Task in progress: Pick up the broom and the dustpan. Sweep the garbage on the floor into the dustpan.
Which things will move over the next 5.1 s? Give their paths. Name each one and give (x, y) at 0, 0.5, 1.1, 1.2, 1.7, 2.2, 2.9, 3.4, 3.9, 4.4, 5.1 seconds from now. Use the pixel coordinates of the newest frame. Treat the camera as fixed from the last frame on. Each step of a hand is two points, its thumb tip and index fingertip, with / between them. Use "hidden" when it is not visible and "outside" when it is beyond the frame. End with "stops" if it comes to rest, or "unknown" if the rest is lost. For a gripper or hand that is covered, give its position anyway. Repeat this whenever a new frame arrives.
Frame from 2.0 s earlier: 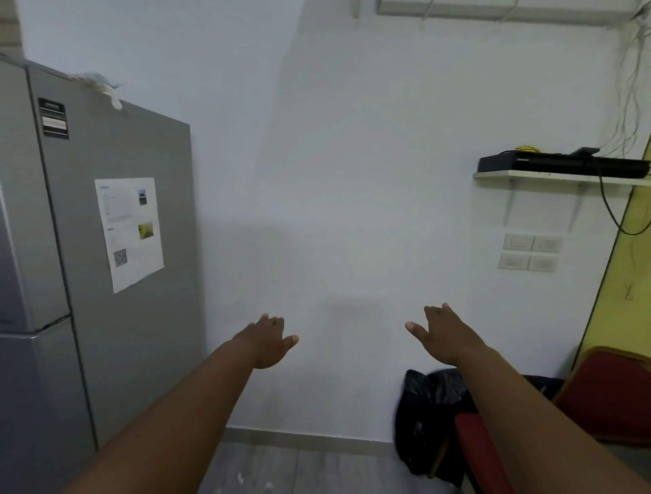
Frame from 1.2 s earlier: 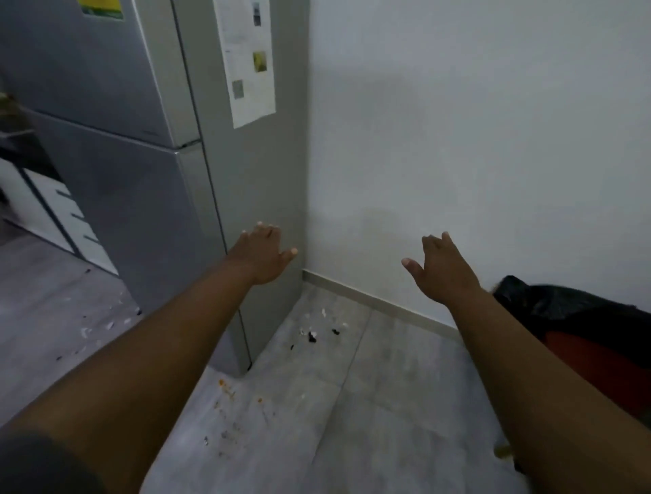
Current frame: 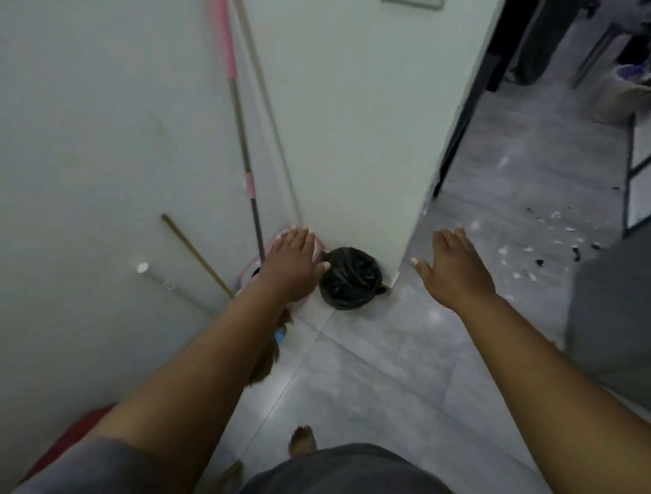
straw broom with wooden handle: (230, 293) (230, 293) (230, 293) (230, 293) (227, 285) (234, 296) (254, 307) (338, 311) (454, 383) outside outside
blue dustpan with long white handle: (279, 334) (279, 334) (279, 334) (279, 334) (173, 288) (187, 290) (193, 309) (274, 313) (397, 374) (510, 473) (605, 486)
left hand: (326, 260)/(309, 228) (165, 296)/(144, 279) (140, 294)/(117, 295) (140, 291)/(120, 295) (153, 272)/(139, 275) (174, 275)/(168, 273) (187, 274)/(182, 272) (278, 262)/(274, 260) (438, 320)/(430, 312) (642, 425)/(626, 410) outside
right hand: (416, 257)/(441, 233) (228, 251)/(240, 223) (173, 247)/(182, 236) (169, 245)/(181, 235) (164, 236)/(177, 233) (180, 258)/(187, 264) (203, 248)/(209, 254) (312, 248)/(316, 254) (505, 338)/(504, 345) outside outside

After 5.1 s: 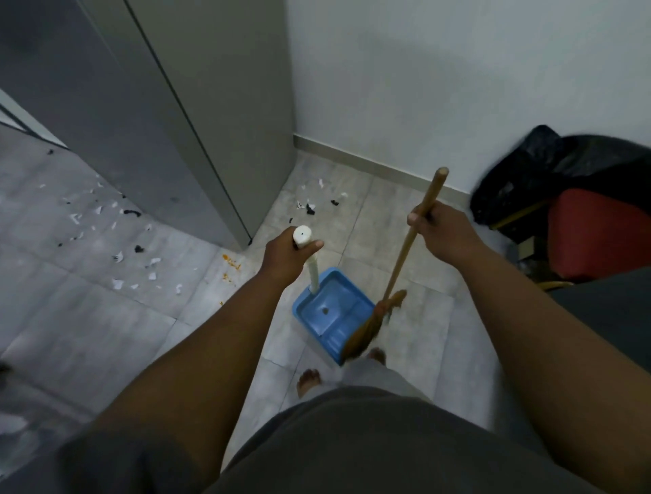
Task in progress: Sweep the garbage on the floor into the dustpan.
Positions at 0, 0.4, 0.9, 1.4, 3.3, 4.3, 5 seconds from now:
straw broom with wooden handle: (399, 267) (408, 228) (441, 159) (430, 96) (362, 106) (355, 128) (380, 140)
blue dustpan with long white handle: (333, 313) (342, 283) (375, 234) (378, 197) (375, 160) (371, 176) (364, 182)
left hand: (320, 241)/(308, 237) (333, 208)/(321, 207) (354, 180)/(341, 183) (344, 159)/(330, 164) (358, 169)/(351, 183) (354, 197)/(349, 207) (351, 201)/(345, 213)
right hand: (411, 212)/(411, 218) (416, 174)/(417, 182) (448, 84)/(446, 98) (460, 31)/(450, 38) (382, 103)/(383, 95) (377, 126)/(379, 122) (409, 138)/(407, 136)

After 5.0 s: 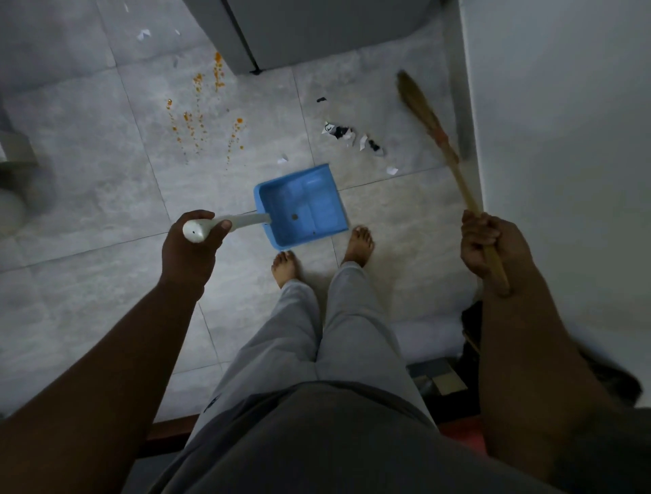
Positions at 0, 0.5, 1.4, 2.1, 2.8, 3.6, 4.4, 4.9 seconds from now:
straw broom with wooden handle: (452, 163) (426, 203) (347, 170) (369, 190) (395, 182) (393, 232) (344, 237) (369, 228)
blue dustpan with long white handle: (300, 207) (310, 203) (247, 230) (217, 253) (278, 202) (287, 201) (250, 218) (225, 229)
small pile of black and white paper scraps: (352, 136) (356, 139) (314, 157) (337, 181) (363, 174) (333, 192) (267, 217) (249, 221)
left hand: (230, 218)/(215, 217) (236, 238)/(220, 225) (158, 287)/(141, 281) (131, 292)/(117, 287) (218, 207)/(199, 198) (221, 217)/(204, 202) (180, 249)/(161, 238) (156, 270)/(135, 260)
right hand: (474, 214)/(469, 212) (448, 241)/(443, 241) (381, 207)/(369, 211) (407, 234)/(396, 245) (424, 227)/(415, 226) (422, 273)/(415, 277) (389, 276)/(377, 283) (405, 269)/(395, 275)

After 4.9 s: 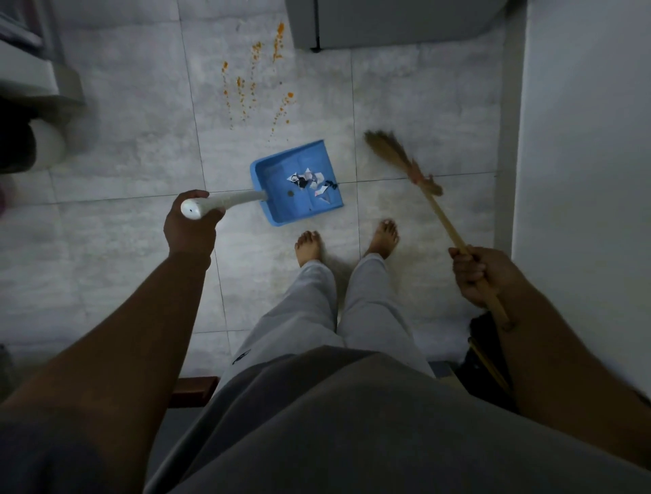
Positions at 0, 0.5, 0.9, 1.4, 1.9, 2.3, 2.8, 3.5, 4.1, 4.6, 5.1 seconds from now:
straw broom with wooden handle: (433, 205) (393, 221) (488, 212) (528, 253) (556, 254) (486, 243) (484, 201) (225, 78) outside outside outside
blue dustpan with long white handle: (295, 183) (300, 183) (357, 177) (433, 185) (434, 183) (421, 177) (362, 172) (151, 183) (40, 59) outside outside
small pile of black and white paper scraps: (311, 183) (300, 201) (348, 194) (408, 197) (406, 197) (398, 191) (352, 191) (186, 202) (95, 103) outside outside
left hand: (224, 211)/(209, 197) (226, 202)/(210, 193) (286, 179)/(271, 166) (374, 163)/(366, 146) (367, 163)/(358, 147) (355, 162)/(347, 146) (281, 169)/(263, 157) (48, 222)/(27, 224) outside outside outside
right hand: (461, 250)/(454, 252) (446, 283)/(436, 290) (510, 274)/(502, 275) (516, 283)/(520, 282) (547, 298)/(550, 298) (504, 309)/(500, 311) (511, 263)/(504, 267) (303, 118)/(291, 124) outside outside outside

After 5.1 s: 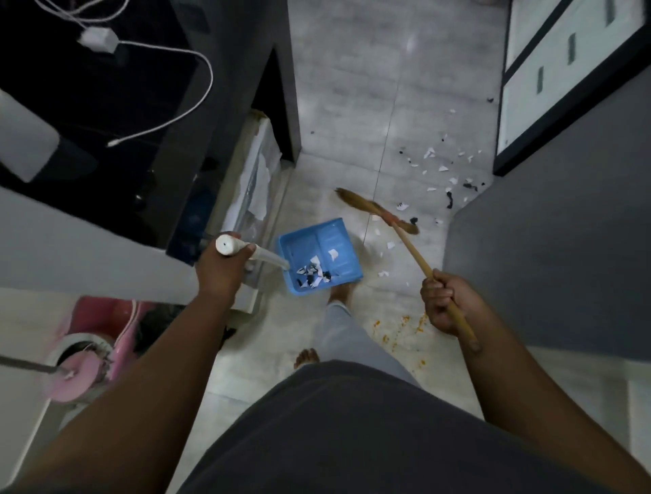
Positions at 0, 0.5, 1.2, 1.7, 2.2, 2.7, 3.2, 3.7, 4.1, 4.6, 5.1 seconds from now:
straw broom with wooden handle: (410, 247) (420, 135) (482, 58) (485, 81) (461, 150) (420, 179) (410, 163) (415, 155) (438, 124) (449, 104) (413, 105)
blue dustpan with long white handle: (318, 257) (352, 136) (425, 43) (456, 38) (465, 107) (462, 120) (458, 121) (465, 104) (469, 81) (469, 51) (478, 32)
small pile of black and white paper scraps: (313, 273) (349, 148) (414, 47) (444, 37) (453, 101) (454, 112) (451, 112) (457, 97) (460, 75) (459, 47) (470, 26)
large scatter of black and white paper scraps: (432, 188) (432, 188) (432, 188) (432, 188) (432, 188) (432, 188) (432, 188) (432, 188) (432, 188) (471, 90) (416, 245)
left hand: (255, 245)/(242, 239) (288, 116)/(281, 109) (392, 6)/outside outside (479, 55)/(487, 51) (497, 78)/(505, 81) (495, 72)/(503, 74) (495, 56)/(502, 55) (496, 29)/(501, 30) outside outside
right hand: (430, 271)/(435, 283) (434, 163)/(439, 161) (482, 89)/(484, 80) (464, 108)/(460, 93) (424, 161)/(420, 144) (394, 173)/(395, 157) (386, 159)/(389, 142) (395, 151)/(397, 137) (408, 124)/(409, 108) (430, 109)/(431, 98) (397, 100)/(396, 90)

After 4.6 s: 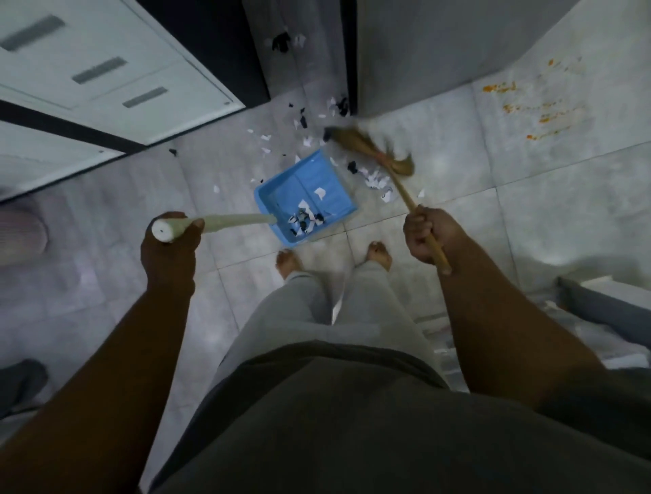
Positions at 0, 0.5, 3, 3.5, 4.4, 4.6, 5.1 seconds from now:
straw broom with wooden handle: (398, 184) (423, 234) (254, 25) (255, 16) (254, 106) (266, 93) (272, 98)
blue dustpan with long white handle: (303, 200) (249, 204) (208, 80) (202, 113) (189, 186) (200, 184) (202, 189)
small pile of black and white paper scraps: (304, 218) (245, 221) (216, 94) (208, 127) (191, 203) (203, 200) (206, 204)
large scatter of black and white paper scraps: (351, 165) (238, 141) stops
left hand: (202, 226)/(186, 218) (150, 210)/(137, 201) (161, 152)/(142, 147) (144, 178)/(127, 173) (109, 238)/(94, 232) (121, 250)/(106, 242) (124, 249)/(106, 243)
right hand: (414, 208)/(420, 216) (426, 261)/(428, 270) (284, 51)/(281, 50) (280, 40)/(276, 40) (288, 134)/(279, 143) (289, 114)/(284, 118) (311, 126)/(306, 136)

